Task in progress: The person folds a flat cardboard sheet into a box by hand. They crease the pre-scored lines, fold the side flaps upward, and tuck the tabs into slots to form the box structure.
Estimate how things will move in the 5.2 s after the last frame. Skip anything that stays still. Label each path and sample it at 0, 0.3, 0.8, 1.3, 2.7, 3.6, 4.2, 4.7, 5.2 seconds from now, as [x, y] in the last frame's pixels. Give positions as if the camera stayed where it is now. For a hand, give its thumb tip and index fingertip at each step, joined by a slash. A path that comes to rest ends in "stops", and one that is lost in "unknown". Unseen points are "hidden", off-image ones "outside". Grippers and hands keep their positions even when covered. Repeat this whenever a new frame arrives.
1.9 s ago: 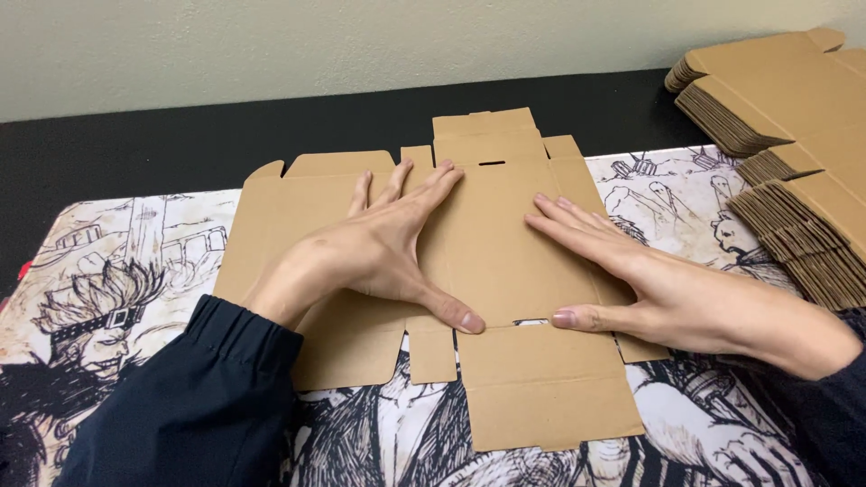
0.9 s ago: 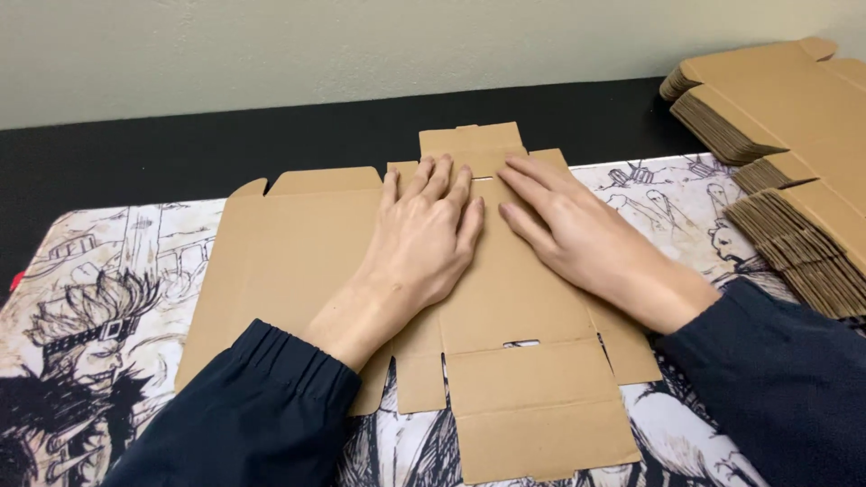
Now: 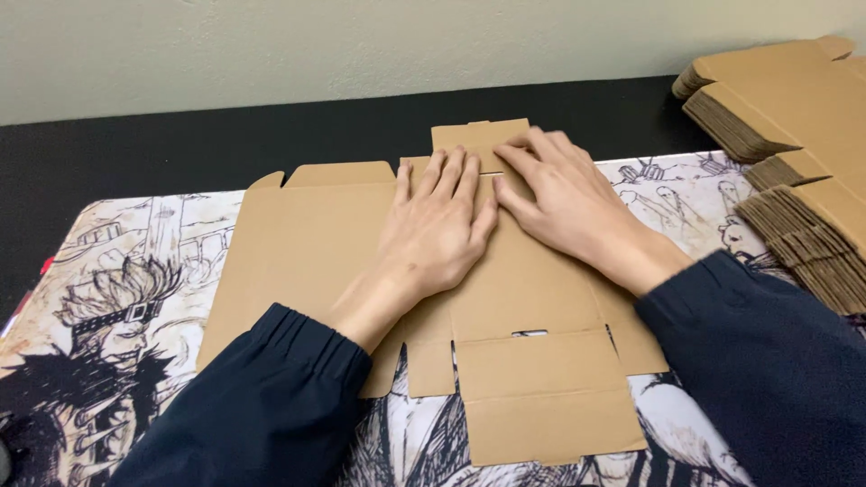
left hand: [495, 199]/[475, 160] [494, 201]/[474, 158] [498, 203]/[476, 157] [492, 201]/[481, 175] [480, 203]/[468, 203] [486, 200]/[477, 201] [488, 205]/[489, 187] stops
right hand: [492, 185]/[497, 161] [492, 154]/[504, 161] [480, 162]/[495, 172] [508, 189]/[514, 184] [517, 181]/[529, 188] [514, 179]/[524, 183] [508, 184]/[514, 182] [505, 186]/[514, 185] [533, 171]/[553, 185]

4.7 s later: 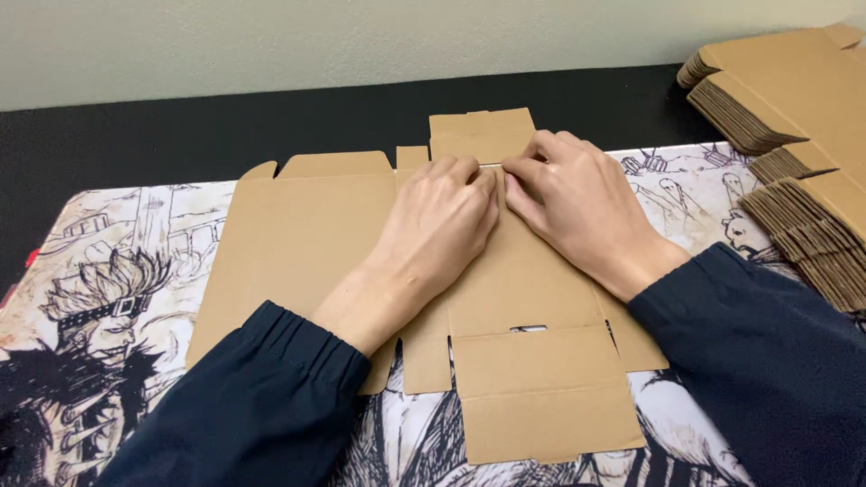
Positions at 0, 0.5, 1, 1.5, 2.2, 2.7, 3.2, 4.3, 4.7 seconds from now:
left hand: [490, 193]/[486, 183] [491, 194]/[487, 182] [492, 190]/[480, 195] [490, 186]/[476, 198] stops
right hand: [505, 178]/[514, 176] [533, 163]/[554, 176] [558, 207]/[543, 174] [592, 296]/[538, 209] [617, 323]/[548, 220] [601, 322]/[538, 217] [576, 365]/[509, 237] [583, 409]/[496, 262] [580, 278]/[562, 289]

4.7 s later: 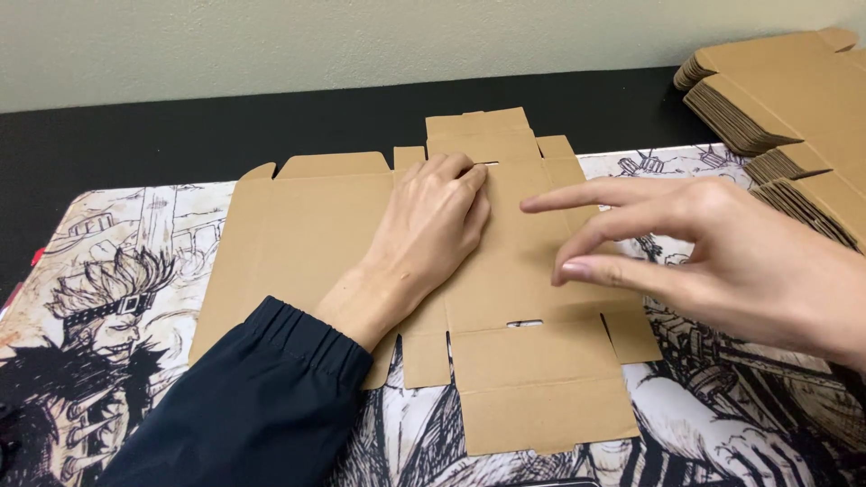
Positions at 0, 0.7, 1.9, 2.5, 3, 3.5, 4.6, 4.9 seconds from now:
brown die-cut cardboard box blank: [486, 257] [486, 257] [486, 257] [536, 200] outside [564, 50] [591, 56] [513, 108]
left hand: [480, 189]/[470, 197] [480, 189]/[471, 199] [486, 178]/[487, 165] [486, 32]/outside [577, 423]/[621, 374] [549, 388]/[606, 328] [458, 247]/[446, 275] [448, 244]/[445, 278]
right hand: [574, 276]/[557, 287] [646, 342]/[584, 209] [624, 207]/[585, 167] [718, 161]/[655, 135] outside [624, 184]/[600, 176] [658, 202]/[635, 192] [634, 234]/[617, 223]

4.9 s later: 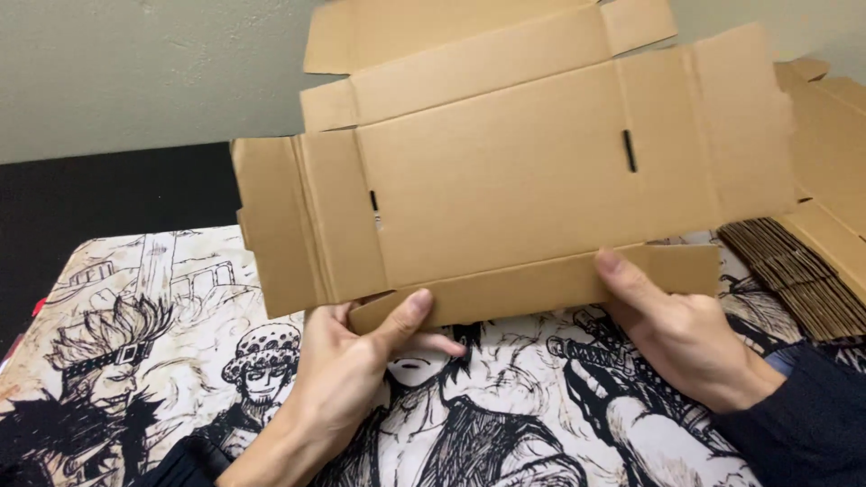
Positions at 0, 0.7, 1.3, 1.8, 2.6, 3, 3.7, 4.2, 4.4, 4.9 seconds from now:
brown die-cut cardboard box blank: [492, 156] [452, 136] [481, 147] [528, 180] [530, 171] [508, 180] [485, 172] [492, 165] stops
left hand: [432, 291]/[432, 322] [404, 276]/[409, 291] [426, 290]/[437, 310] [440, 288]/[462, 314] [397, 287]/[440, 312] [445, 316]/[377, 380] [415, 285]/[438, 301] [413, 288]/[439, 295] [417, 286]/[439, 298] [414, 282]/[436, 310]
right hand: [614, 273]/[599, 260] [662, 234]/[595, 214] [625, 243]/[596, 248] [640, 219]/[616, 216] [648, 210]/[647, 188] [624, 225]/[613, 204] [602, 273]/[623, 158] [617, 235]/[658, 153] [607, 248]/[645, 157] [607, 233]/[598, 181]

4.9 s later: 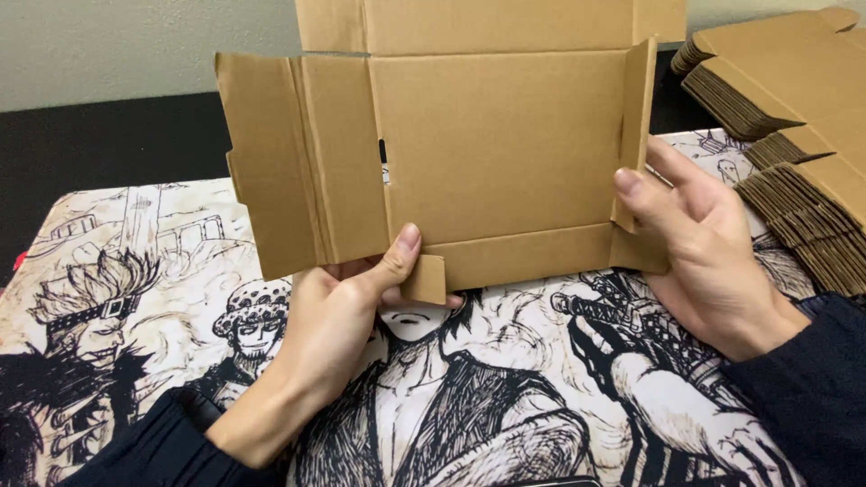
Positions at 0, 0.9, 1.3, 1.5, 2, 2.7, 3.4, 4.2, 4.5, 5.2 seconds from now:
brown die-cut cardboard box blank: [501, 115] [497, 124] [492, 131] [494, 133] [498, 136] [529, 161] [538, 188] [521, 211] [520, 214] [516, 207]
left hand: [417, 232]/[439, 264] [392, 217]/[368, 164] [359, 211]/[368, 202] [345, 206]/[361, 235] [391, 207]/[355, 168] [417, 201]/[401, 145] [420, 178]/[425, 177] [416, 164]/[423, 159] [418, 172]/[421, 168] [416, 165]/[420, 161]
right hand: [624, 181]/[614, 128] [612, 206]/[628, 126] [595, 229]/[609, 148] [593, 222]/[611, 145] [598, 224]/[610, 147] [676, 154]/[660, 174] [683, 164]/[682, 107] [640, 179]/[637, 117] [636, 190]/[639, 91] [521, 418]/[462, 287]

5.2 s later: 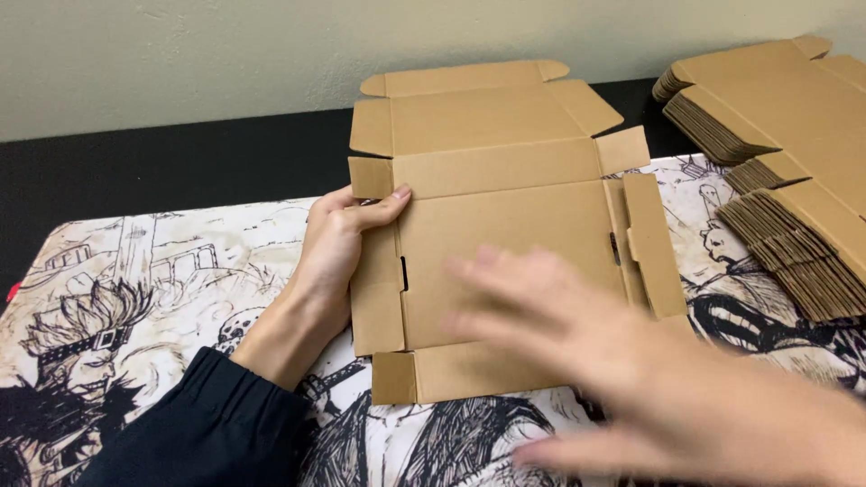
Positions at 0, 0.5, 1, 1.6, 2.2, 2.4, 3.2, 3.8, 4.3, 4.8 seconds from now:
brown die-cut cardboard box blank: [506, 234] [514, 244] [515, 251] [512, 271] [514, 270] [514, 268] [517, 286] [505, 295] [500, 286] [503, 297]
left hand: [409, 195]/[413, 190] [407, 188]/[421, 191] [372, 158]/[420, 161] [430, 202]/[437, 188] [428, 192]/[428, 201] [421, 186]/[410, 206] [433, 198]/[423, 206] [408, 169]/[423, 175] [425, 178]/[433, 168] [396, 172]/[413, 173]
right hand: [513, 446]/[452, 317] [651, 167]/[648, 117] [638, 183]/[667, 115] outside/[414, 398] [644, 179]/[622, 163] [662, 167]/[621, 163] [609, 221]/[629, 131] [608, 220]/[605, 165] [605, 132]/[602, 93] [602, 149]/[622, 86]

